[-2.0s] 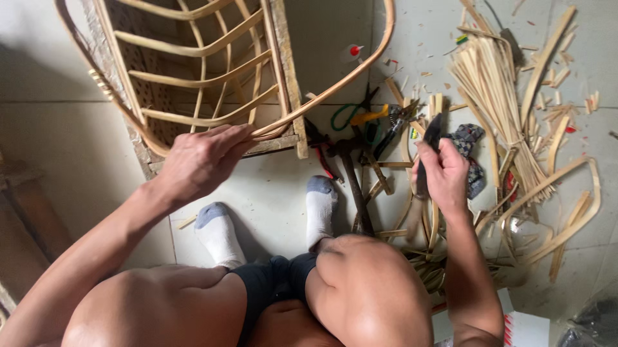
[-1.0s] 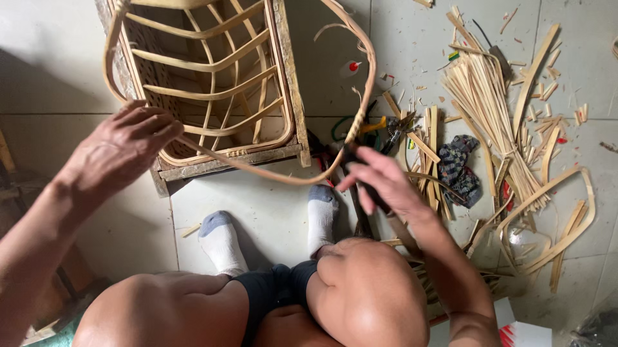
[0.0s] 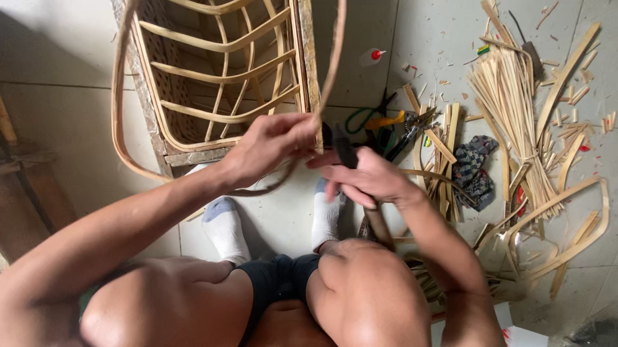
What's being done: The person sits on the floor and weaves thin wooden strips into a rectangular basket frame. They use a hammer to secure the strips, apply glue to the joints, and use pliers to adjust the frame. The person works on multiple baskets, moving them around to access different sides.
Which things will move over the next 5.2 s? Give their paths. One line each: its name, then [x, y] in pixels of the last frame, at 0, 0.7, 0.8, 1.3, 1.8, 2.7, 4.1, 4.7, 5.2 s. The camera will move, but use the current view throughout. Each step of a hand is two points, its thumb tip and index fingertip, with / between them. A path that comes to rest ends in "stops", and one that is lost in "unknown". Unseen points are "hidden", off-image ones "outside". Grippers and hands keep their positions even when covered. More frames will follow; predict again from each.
bent bamboo rim hoop: [253, 192] [289, 153] [291, 163] [308, 162] [309, 168] [288, 179] [295, 187] [277, 166] [256, 151]
black-bladed knife with wooden handle: [363, 193] [364, 205] [362, 210] [364, 221] [362, 221] [373, 203] [360, 225] [404, 181] [417, 172]
left hand: [311, 122]/[324, 125] [265, 179]/[273, 163] [272, 186]/[283, 166] [289, 183]/[298, 157] [281, 192]/[295, 156] [260, 198]/[265, 184] [280, 202]/[278, 176] [259, 184]/[260, 158] [251, 166]/[247, 134]
right hand: [330, 165]/[316, 167] [338, 170]/[326, 138] [331, 171]/[318, 142] [326, 186]/[313, 161] [321, 192]/[306, 167] [356, 170]/[344, 156] [321, 194]/[311, 189] [393, 150]/[388, 139] [412, 140]/[420, 134]

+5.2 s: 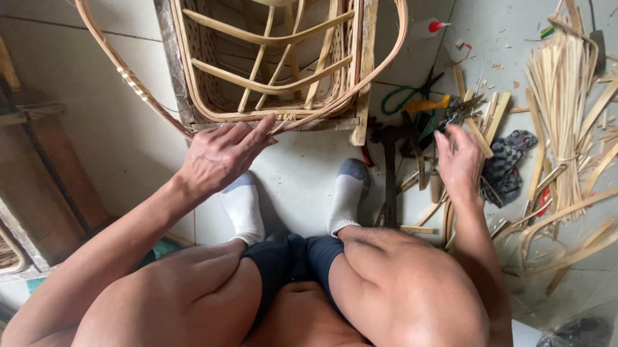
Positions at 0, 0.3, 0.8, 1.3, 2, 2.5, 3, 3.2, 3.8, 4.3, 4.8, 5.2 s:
bent bamboo rim hoop: [280, 128] [289, 135] [236, 63] [239, 66] [231, 74] stops
left hand: [271, 145]/[274, 109] [279, 156]/[290, 121] [225, 79]/[223, 50] [230, 79]/[225, 56] [282, 163]/[291, 140] [288, 155]/[285, 122] [281, 166]/[286, 141] [281, 173]/[290, 145] [290, 160]/[290, 123] [281, 154]/[293, 124] [280, 148]/[286, 128] [290, 155]/[287, 130]
right hand: [439, 134]/[447, 129] [317, 153]/[314, 129] [326, 113]/[327, 104] [322, 113]/[319, 109] [320, 119]/[317, 114] [318, 120]/[314, 115] [318, 117]/[315, 115] [314, 119]/[308, 113] [314, 123]/[307, 114] [323, 115]/[321, 107] [327, 117]/[327, 106] [361, 110]/[363, 97]

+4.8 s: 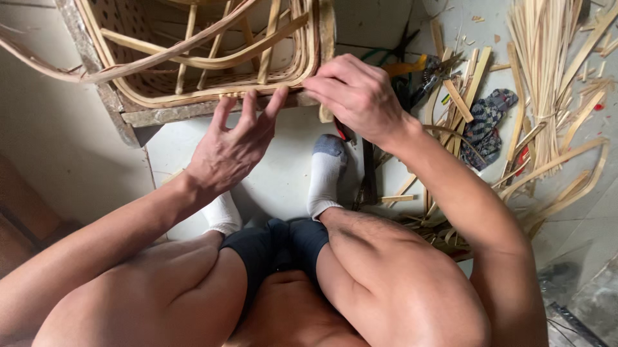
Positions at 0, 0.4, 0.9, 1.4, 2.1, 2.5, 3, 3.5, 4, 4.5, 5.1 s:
green-handled scissors: [391, 54] [391, 54] [391, 54] [391, 54] [391, 54] [391, 54] [410, 19] [407, 23] [358, 153] [339, 142] [330, 136]
yellow-handled pliers: [413, 67] [413, 67] [413, 67] [413, 67] [426, 90] [438, 83] [453, 74] stops
left hand: [258, 130]/[264, 107] [270, 138]/[266, 110] [267, 140]/[254, 117] [267, 136]/[256, 115] [278, 131]/[273, 109] [274, 133]/[271, 118] [279, 133]/[273, 119] [280, 137]/[277, 117] stops
right hand: [311, 96]/[310, 83] [349, 88]/[351, 72] [390, 129]/[398, 117] [417, 72]/[400, 58] [406, 61]/[409, 56] [426, 38]/[439, 25] [385, 35]/[416, 31] [390, 37]/[417, 29] [342, 139]/[362, 142] [327, 136]/[353, 140] [318, 135]/[348, 139]

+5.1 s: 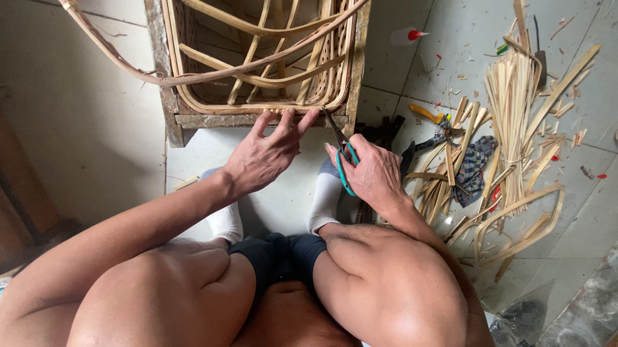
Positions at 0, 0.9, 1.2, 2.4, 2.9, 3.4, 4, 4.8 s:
green-handled scissors: [341, 149] [387, 76] stops
small glue bottle with red cap: [406, 37] [406, 37] [406, 37] [406, 37] [418, 47] [363, 117] [354, 108] [347, 109]
right hand: [329, 150]/[353, 156] [372, 92]/[370, 86] [329, 106]/[321, 97] [382, 76]/[379, 72] [403, 43]/[411, 39] [364, 130]/[367, 101] [365, 120]/[361, 96] [361, 119]/[356, 98]

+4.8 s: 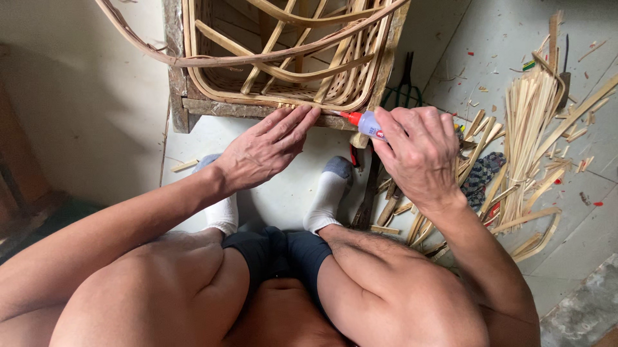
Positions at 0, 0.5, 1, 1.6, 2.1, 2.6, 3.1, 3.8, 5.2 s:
bent bamboo rim hoop: [268, 57] [268, 57] [268, 57] [268, 57] [268, 57] [268, 57] [268, 57] [268, 57] [323, 165]
small glue bottle with red cap: [370, 124] [368, 126] [363, 127] [367, 131] [356, 127] [345, 118] [434, 113] [435, 49] [464, 69]
left hand: [292, 151]/[304, 130] [297, 153]/[308, 131] [296, 157]/[298, 126] [284, 148]/[285, 133] [311, 120]/[308, 142] [315, 120]/[313, 141] [304, 111]/[305, 139] [290, 138]/[288, 147] [164, 92]/[180, 71]
right hand: [379, 134]/[379, 112] [376, 133]/[377, 112] [365, 136]/[370, 114] [368, 137]/[374, 115] [361, 132]/[365, 110] [358, 126]/[357, 104] [416, 121]/[437, 101] [426, 63]/[448, 45] [471, 116]/[475, 83]

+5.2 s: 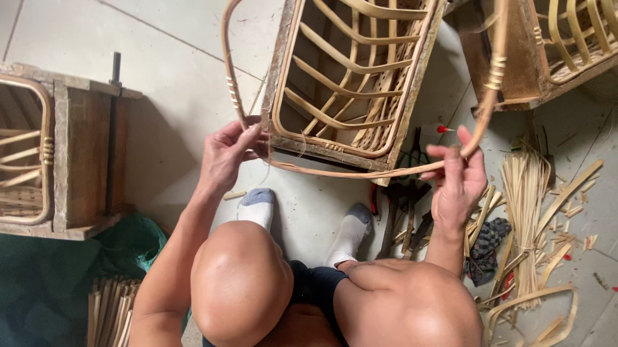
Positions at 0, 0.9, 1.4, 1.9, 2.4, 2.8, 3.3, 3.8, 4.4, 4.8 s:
bent bamboo rim hoop: [357, 175] [520, 211] [464, 209] [421, 209] [545, 244] [517, 231] [506, 226] stops
woven basket in wooden mould: [352, 69] [356, 62] [333, 81] [338, 98] [338, 108] [332, 115] [332, 109] [329, 102] [338, 91] [328, 87]
left hand: [255, 127]/[263, 119] [286, 75]/[274, 47] [262, 112]/[248, 78] [270, 112]/[256, 82] [269, 131]/[258, 100] [285, 198]/[289, 172] [308, 206]/[337, 195] [296, 206]/[317, 192] outside outside
right hand: [457, 148]/[457, 129] [534, 210]/[529, 197] [539, 218]/[537, 205] [504, 211]/[498, 198] [412, 300]/[400, 279] [412, 262]/[403, 244] [368, 204]/[383, 167] [357, 208]/[371, 168] [352, 208]/[361, 181] [349, 207]/[353, 184]

